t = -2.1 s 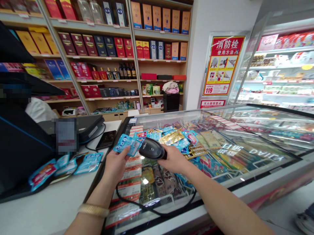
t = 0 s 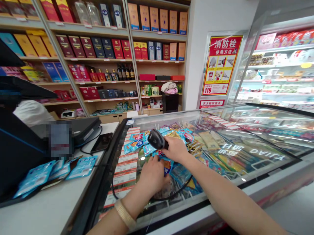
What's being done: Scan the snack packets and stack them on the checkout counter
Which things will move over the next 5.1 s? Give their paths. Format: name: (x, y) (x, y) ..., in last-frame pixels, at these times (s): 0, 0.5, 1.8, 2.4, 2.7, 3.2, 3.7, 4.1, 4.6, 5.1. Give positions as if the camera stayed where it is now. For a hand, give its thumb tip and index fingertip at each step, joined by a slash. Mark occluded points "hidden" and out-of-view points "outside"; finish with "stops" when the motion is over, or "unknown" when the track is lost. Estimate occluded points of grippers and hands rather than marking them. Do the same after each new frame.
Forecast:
black handheld barcode scanner: (157, 140) (158, 141) (150, 143) (149, 144) (149, 145) stops
blue snack packet: (168, 167) (146, 163) (127, 142) (128, 142) (128, 142) (67, 150) (49, 164) (32, 178) stops
left hand: (167, 174)/(164, 165) (148, 165)/(146, 160) (128, 144)/(125, 144) (130, 144)/(127, 145) (129, 144)/(126, 145) (68, 152)/(54, 149) unknown
right hand: (162, 149)/(161, 141) (163, 150)/(162, 142) (155, 153)/(154, 146) stops

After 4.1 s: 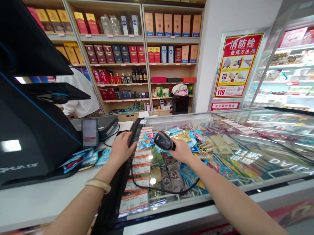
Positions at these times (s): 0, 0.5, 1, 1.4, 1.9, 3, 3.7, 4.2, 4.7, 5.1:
blue snack packet: (146, 144) (149, 144) (143, 141) (140, 139) (144, 139) (137, 138) (83, 155) (75, 159) stops
blue snack packet: hidden hidden (147, 148) (147, 148) (147, 148) (147, 148) (147, 148) (146, 147) (147, 145) (141, 138)
left hand: (134, 142)/(131, 134) (151, 148)/(153, 142) (143, 142)/(143, 140) (140, 141)/(135, 139) (144, 141)/(139, 140) (136, 139)/(131, 137) (101, 153)/(102, 153) (143, 148)/(142, 144) (147, 151)/(147, 149) (142, 141)/(142, 138)

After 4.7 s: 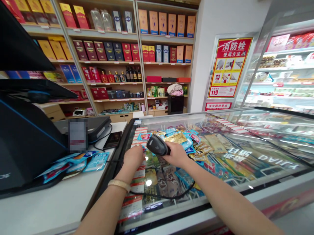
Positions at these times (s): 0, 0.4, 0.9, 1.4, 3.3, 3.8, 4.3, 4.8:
blue snack packet: (141, 148) (134, 141) (136, 142) (138, 142) (72, 156) (62, 159) stops
blue snack packet: (144, 137) (144, 137) (144, 137) (144, 137) (144, 137) (141, 138) (138, 139) (134, 140)
left hand: (142, 154)/(141, 151) (137, 144)/(136, 140) (138, 140)/(133, 138) (138, 140)/(134, 139) (75, 156)/(74, 152) unknown

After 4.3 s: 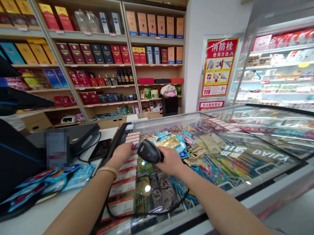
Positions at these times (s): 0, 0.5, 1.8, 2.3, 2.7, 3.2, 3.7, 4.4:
black handheld barcode scanner: (150, 152) (149, 153) (147, 158) (148, 157) (149, 155) (151, 153) (153, 149) (153, 149)
blue snack packet: (126, 149) (119, 151) (116, 154) (89, 153) (43, 177) (46, 179) (26, 185) (26, 185)

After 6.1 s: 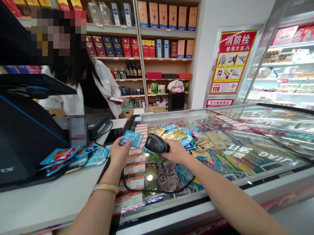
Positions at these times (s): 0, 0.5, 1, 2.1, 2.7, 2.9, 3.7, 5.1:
black handheld barcode scanner: (156, 144) (155, 143) (155, 144) (159, 142) (159, 140) (159, 140) (160, 139) (157, 142)
blue snack packet: (132, 138) (132, 138) (132, 139) hidden (62, 155) stops
blue snack packet: (147, 149) (147, 149) (147, 149) (147, 149) (147, 149) (150, 146) (141, 138) (138, 138)

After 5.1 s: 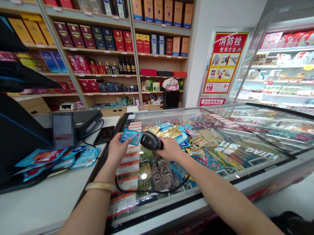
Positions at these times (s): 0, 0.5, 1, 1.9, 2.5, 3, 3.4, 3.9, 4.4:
black handheld barcode scanner: (151, 141) (154, 141) (155, 141) (164, 128) (164, 128) (157, 135) (151, 145) stops
blue snack packet: (131, 136) (124, 133) (32, 158) (36, 157) stops
gold snack packet: hidden hidden (148, 134) (148, 134) (147, 132) (134, 133) stops
left hand: (134, 136)/(128, 137) (123, 134)/(122, 133) (21, 160)/(35, 154) (132, 135)/(129, 124) (162, 142)/(161, 137) (133, 137)/(132, 135) (130, 137)/(130, 135) stops
right hand: (156, 151)/(157, 145) (157, 150)/(157, 144) (160, 150)/(158, 145) (166, 138)/(165, 134) (164, 137)/(165, 133) (161, 145)/(160, 139) (158, 154)/(155, 148) stops

